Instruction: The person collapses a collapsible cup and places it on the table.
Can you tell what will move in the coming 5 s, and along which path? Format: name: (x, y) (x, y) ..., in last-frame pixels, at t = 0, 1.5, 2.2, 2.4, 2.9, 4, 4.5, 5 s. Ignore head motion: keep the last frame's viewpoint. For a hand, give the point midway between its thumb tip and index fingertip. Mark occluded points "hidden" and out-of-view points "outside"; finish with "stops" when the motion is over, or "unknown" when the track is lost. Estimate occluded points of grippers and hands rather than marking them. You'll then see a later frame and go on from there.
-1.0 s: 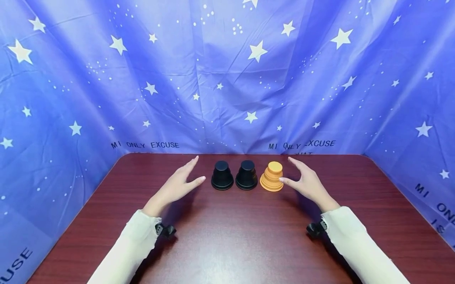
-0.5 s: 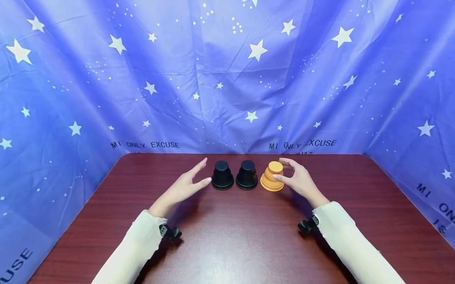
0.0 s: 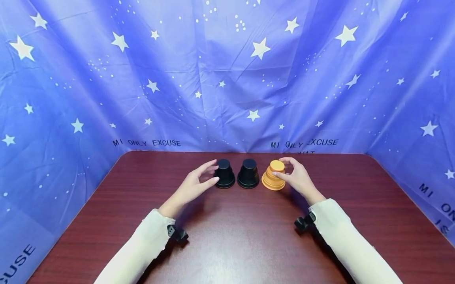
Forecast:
orange collapsible cup: (274, 175) (256, 169) (247, 172) (247, 174) (244, 174) (246, 179) stops
left hand: (219, 170) (238, 164) (243, 164) (244, 166) (242, 166) (245, 169) stops
right hand: (281, 167) (264, 173) (255, 178) (255, 180) (259, 178) (254, 170) stops

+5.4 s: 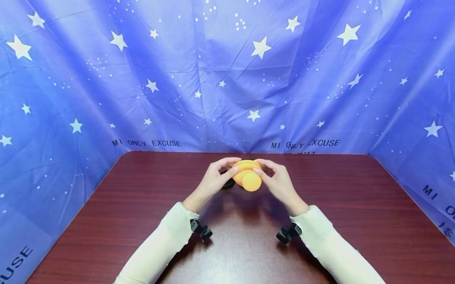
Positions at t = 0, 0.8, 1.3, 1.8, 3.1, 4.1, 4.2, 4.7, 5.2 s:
orange collapsible cup: (247, 174) (247, 170) (246, 185) (246, 182) (243, 188) (244, 179) (245, 179) (245, 184) (249, 175)
left hand: (243, 165) (243, 163) (247, 172) (246, 167) (247, 177) (244, 169) (244, 169) (247, 171) (245, 166)
right hand: (257, 166) (258, 164) (252, 174) (252, 175) (248, 180) (255, 172) (255, 172) (251, 177) (258, 170)

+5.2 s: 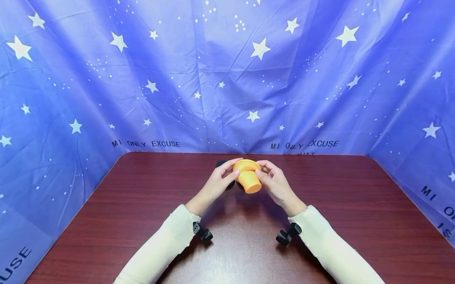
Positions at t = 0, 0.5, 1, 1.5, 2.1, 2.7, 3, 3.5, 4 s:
orange collapsible cup: (248, 175) (248, 175) (247, 175) (247, 186) (247, 187) (251, 175) (250, 177) stops
left hand: (245, 166) (245, 167) (244, 168) (249, 174) (249, 174) (247, 168) (248, 169) (247, 170) (246, 172)

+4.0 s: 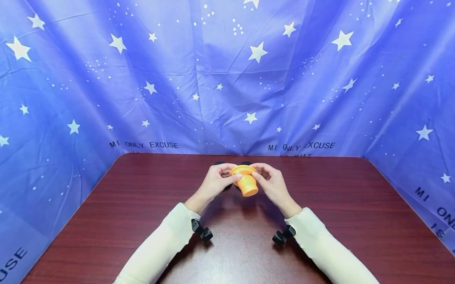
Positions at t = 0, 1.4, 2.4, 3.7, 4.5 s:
right hand: (254, 171) (253, 171) (252, 174) (255, 171) (247, 184)

